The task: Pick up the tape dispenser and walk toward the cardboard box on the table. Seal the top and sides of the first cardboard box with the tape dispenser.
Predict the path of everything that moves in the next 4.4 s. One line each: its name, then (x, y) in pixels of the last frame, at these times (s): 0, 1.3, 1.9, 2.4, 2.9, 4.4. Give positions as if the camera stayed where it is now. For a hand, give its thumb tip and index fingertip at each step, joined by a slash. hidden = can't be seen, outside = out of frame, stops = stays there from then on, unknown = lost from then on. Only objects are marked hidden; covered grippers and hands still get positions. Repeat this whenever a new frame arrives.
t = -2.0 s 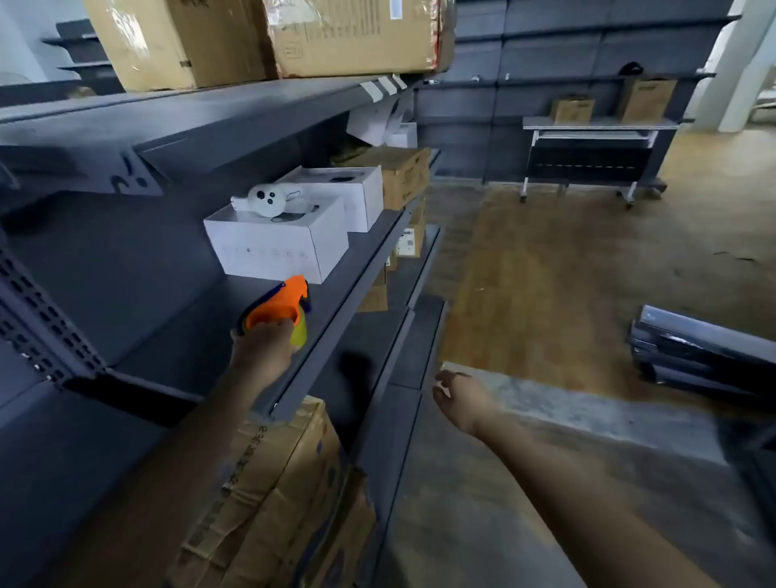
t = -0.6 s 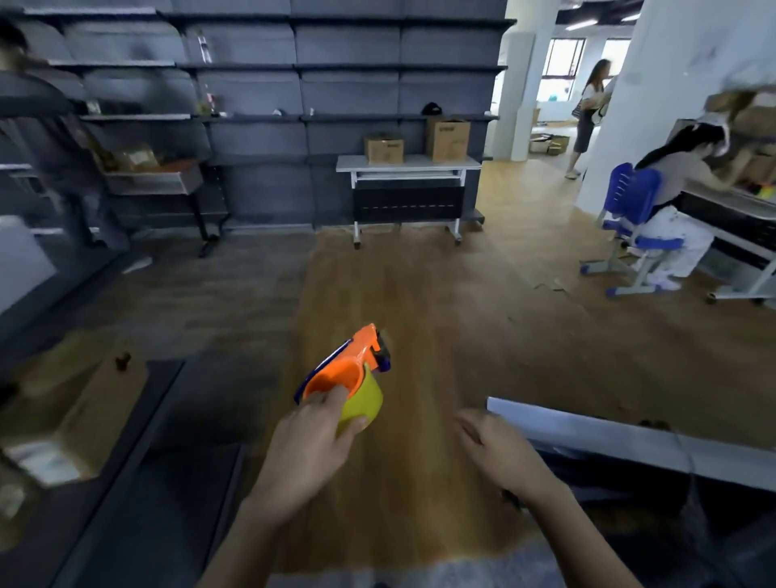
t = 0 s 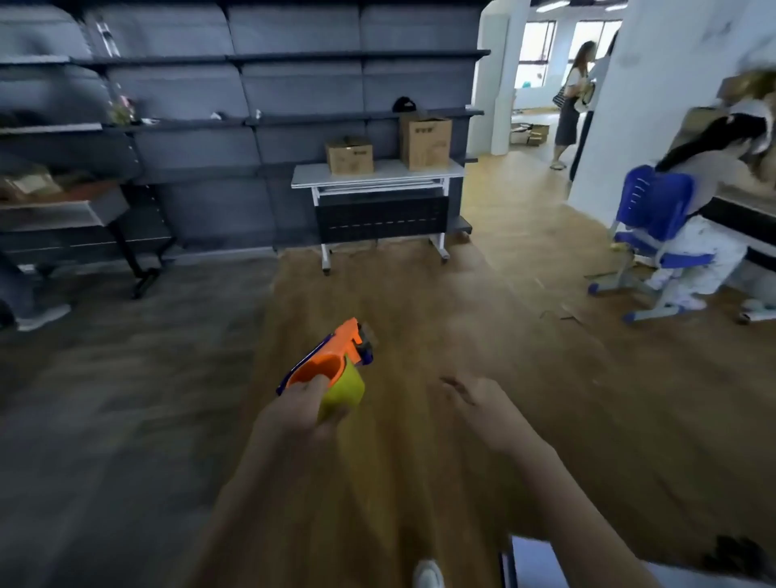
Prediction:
orange and blue tape dispenser: (330, 367) (352, 166) (347, 142) (345, 128) (346, 124) (359, 120)
left hand: (350, 408)/(331, 395) (359, 173)/(354, 172) unknown
right hand: (443, 386)/(437, 380) (386, 174)/(385, 178) (376, 148)/(375, 150) (356, 133)/(356, 136) (348, 126)/(347, 128) (360, 119)/(359, 122)

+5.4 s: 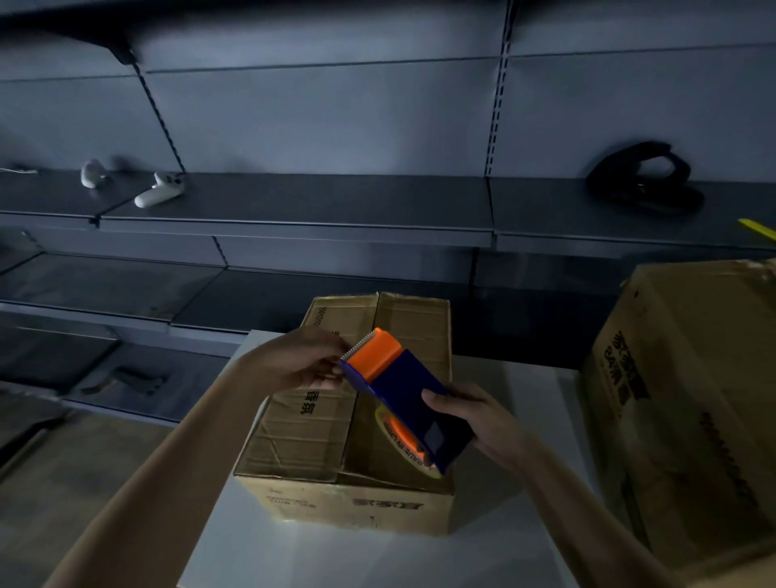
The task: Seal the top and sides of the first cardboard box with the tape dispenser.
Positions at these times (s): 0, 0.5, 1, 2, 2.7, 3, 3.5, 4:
orange and blue tape dispenser: (405, 398) (383, 393) (378, 364) (367, 362) (365, 370) (392, 360) (392, 349) (391, 361)
small cardboard box: (356, 410) (356, 410) (356, 410) (356, 410) (362, 399) (368, 407) (386, 416) (387, 427)
left hand: (352, 355)/(357, 360) (342, 344)/(349, 346) (357, 312)/(359, 317) (393, 295)/(391, 302) (359, 304)/(356, 306) (311, 326)/(306, 334) (291, 371)/(288, 391) (279, 357)/(281, 363)
right hand: (418, 396)/(404, 400) (392, 387)/(381, 406) (370, 351)/(361, 368) (367, 347)/(357, 365) (385, 374)/(377, 378) (430, 346)/(428, 345) (405, 319)/(404, 331) (384, 331)/(398, 352)

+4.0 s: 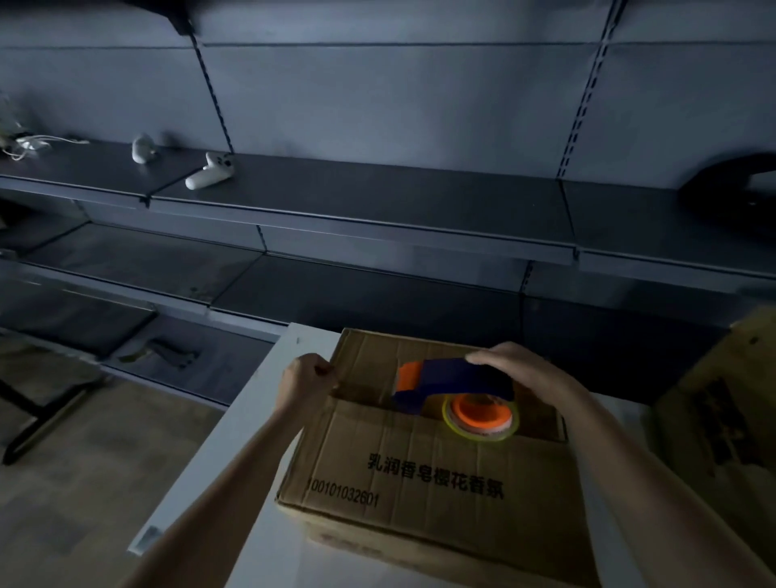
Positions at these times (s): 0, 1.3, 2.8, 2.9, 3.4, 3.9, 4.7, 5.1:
orange and blue tape dispenser: (461, 392) (476, 417) (471, 417) (469, 417) (445, 441) (471, 449) (511, 472) (508, 473)
small cardboard box: (443, 455) (443, 455) (443, 455) (440, 453) (415, 466) (418, 467) (410, 471) (410, 471)
left hand: (334, 371)/(335, 377) (297, 370)/(290, 390) (337, 380)/(328, 389) (335, 378)/(327, 386) (332, 375)/(315, 344) (329, 372)/(315, 346) (365, 394)/(335, 358) (386, 398)/(359, 368)
right hand: (456, 357)/(468, 381) (469, 394)/(483, 406) (466, 391)/(477, 406) (463, 391)/(475, 407) (441, 413)/(461, 440) (456, 420)/(486, 442) (506, 454)/(516, 463) (505, 452)/(520, 462)

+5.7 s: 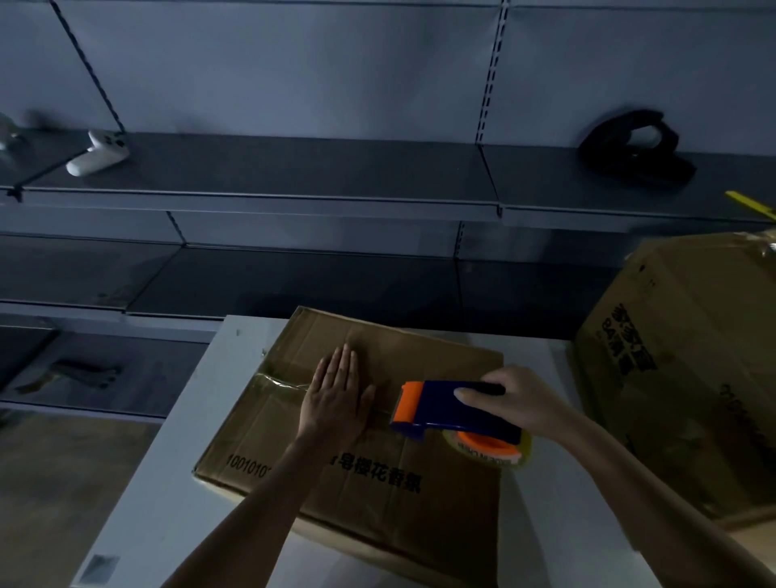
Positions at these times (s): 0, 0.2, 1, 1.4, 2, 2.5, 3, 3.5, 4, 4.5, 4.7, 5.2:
orange and blue tape dispenser: (462, 416) (479, 421) (577, 444) (513, 430) (524, 443) (545, 459) (526, 461) (514, 455) (535, 493) (529, 450) (532, 436) (537, 398)
small cardboard box: (369, 436) (372, 439) (381, 440) (343, 424) (328, 425) (325, 428) (328, 429) (321, 423) (322, 418) (327, 412) (327, 413) (332, 437)
left hand: (371, 381)/(349, 346) (366, 389)/(350, 346) (433, 399)/(392, 351) (392, 384)/(357, 336) (387, 395)/(348, 336) (388, 388)/(360, 342) (456, 427)/(421, 364) (450, 417)/(421, 368) (435, 413)/(419, 371) (446, 416)/(423, 371) (438, 414)/(421, 372) (472, 393)/(426, 368)
right hand: (450, 390)/(469, 409) (469, 397)/(490, 418) (560, 416)/(580, 434) (498, 403)/(526, 430) (511, 418)/(543, 443) (525, 429)/(567, 451) (501, 423)/(532, 446) (484, 411)/(518, 426) (512, 445)/(551, 462) (526, 412)/(555, 453) (538, 403)/(566, 449) (546, 376)/(564, 420)

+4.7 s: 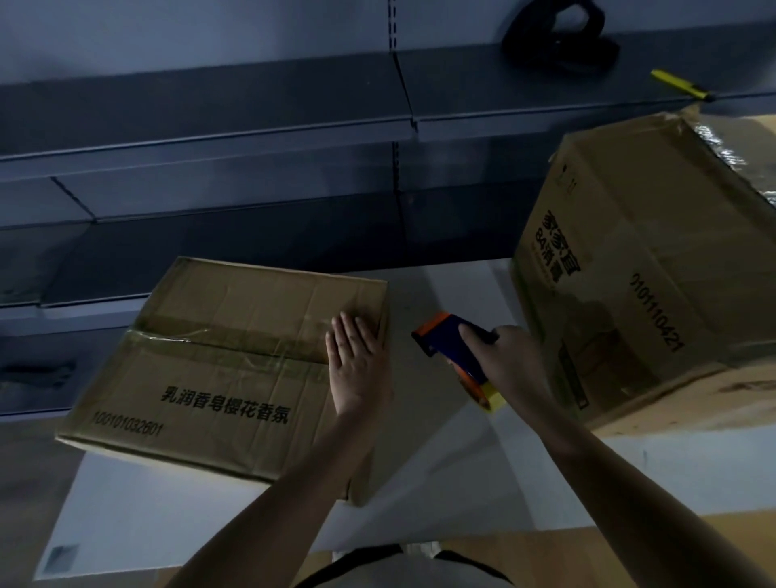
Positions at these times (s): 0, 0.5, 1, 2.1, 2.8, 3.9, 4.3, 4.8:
orange and blue tape dispenser: (460, 354) (456, 317) (383, 299) (253, 315) (290, 308) (356, 296) (322, 302) (302, 319)
small cardboard box: (245, 370) (254, 390) (283, 402) (287, 403) (342, 376) (368, 336) stops
left hand: (372, 350)/(347, 312) (400, 324)/(352, 307) (300, 354)/(251, 329) (163, 387)/(162, 338) (253, 388)/(217, 370) (329, 335)/(343, 335) (224, 265)/(260, 280) (227, 305)/(246, 301)
right hand: (464, 322)/(490, 360) (463, 293)/(484, 333) (391, 271)/(413, 310) (248, 294)/(287, 317) (297, 287)/(310, 307) (373, 259)/(376, 288) (342, 279)/(342, 305) (299, 292)/(307, 301)

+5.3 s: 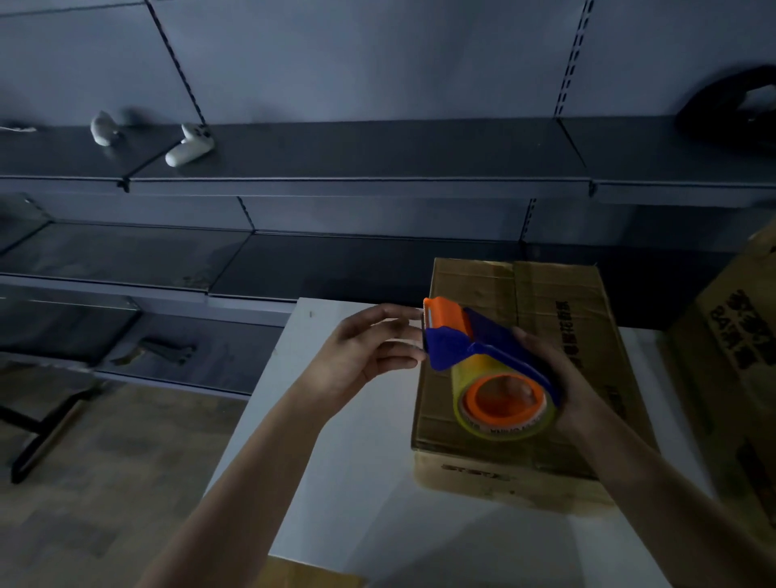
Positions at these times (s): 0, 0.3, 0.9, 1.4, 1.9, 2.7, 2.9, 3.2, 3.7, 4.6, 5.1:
orange and blue tape dispenser: (490, 364) (463, 362) (454, 398) (502, 431) (553, 447) (613, 456) (635, 450) (617, 452) (596, 456) (679, 458) (665, 461)
left hand: (405, 322)/(425, 316) (380, 314)/(395, 319) (396, 382)/(405, 380) (433, 386)/(439, 397) (470, 414)/(479, 419) (458, 415)/(461, 432) (434, 405)/(434, 423) (437, 403)/(428, 426) (417, 386)/(407, 427) (393, 383)/(385, 431) (392, 399)/(384, 434)
right hand: (542, 377)/(502, 341) (475, 319)/(459, 327) (469, 391)/(456, 381) (514, 423)/(525, 428) (563, 428)/(568, 448) (607, 440)/(613, 448) (630, 424)/(629, 440) (610, 428)/(617, 438) (598, 418)/(602, 442) (646, 411)/(687, 449) (637, 419)/(683, 452)

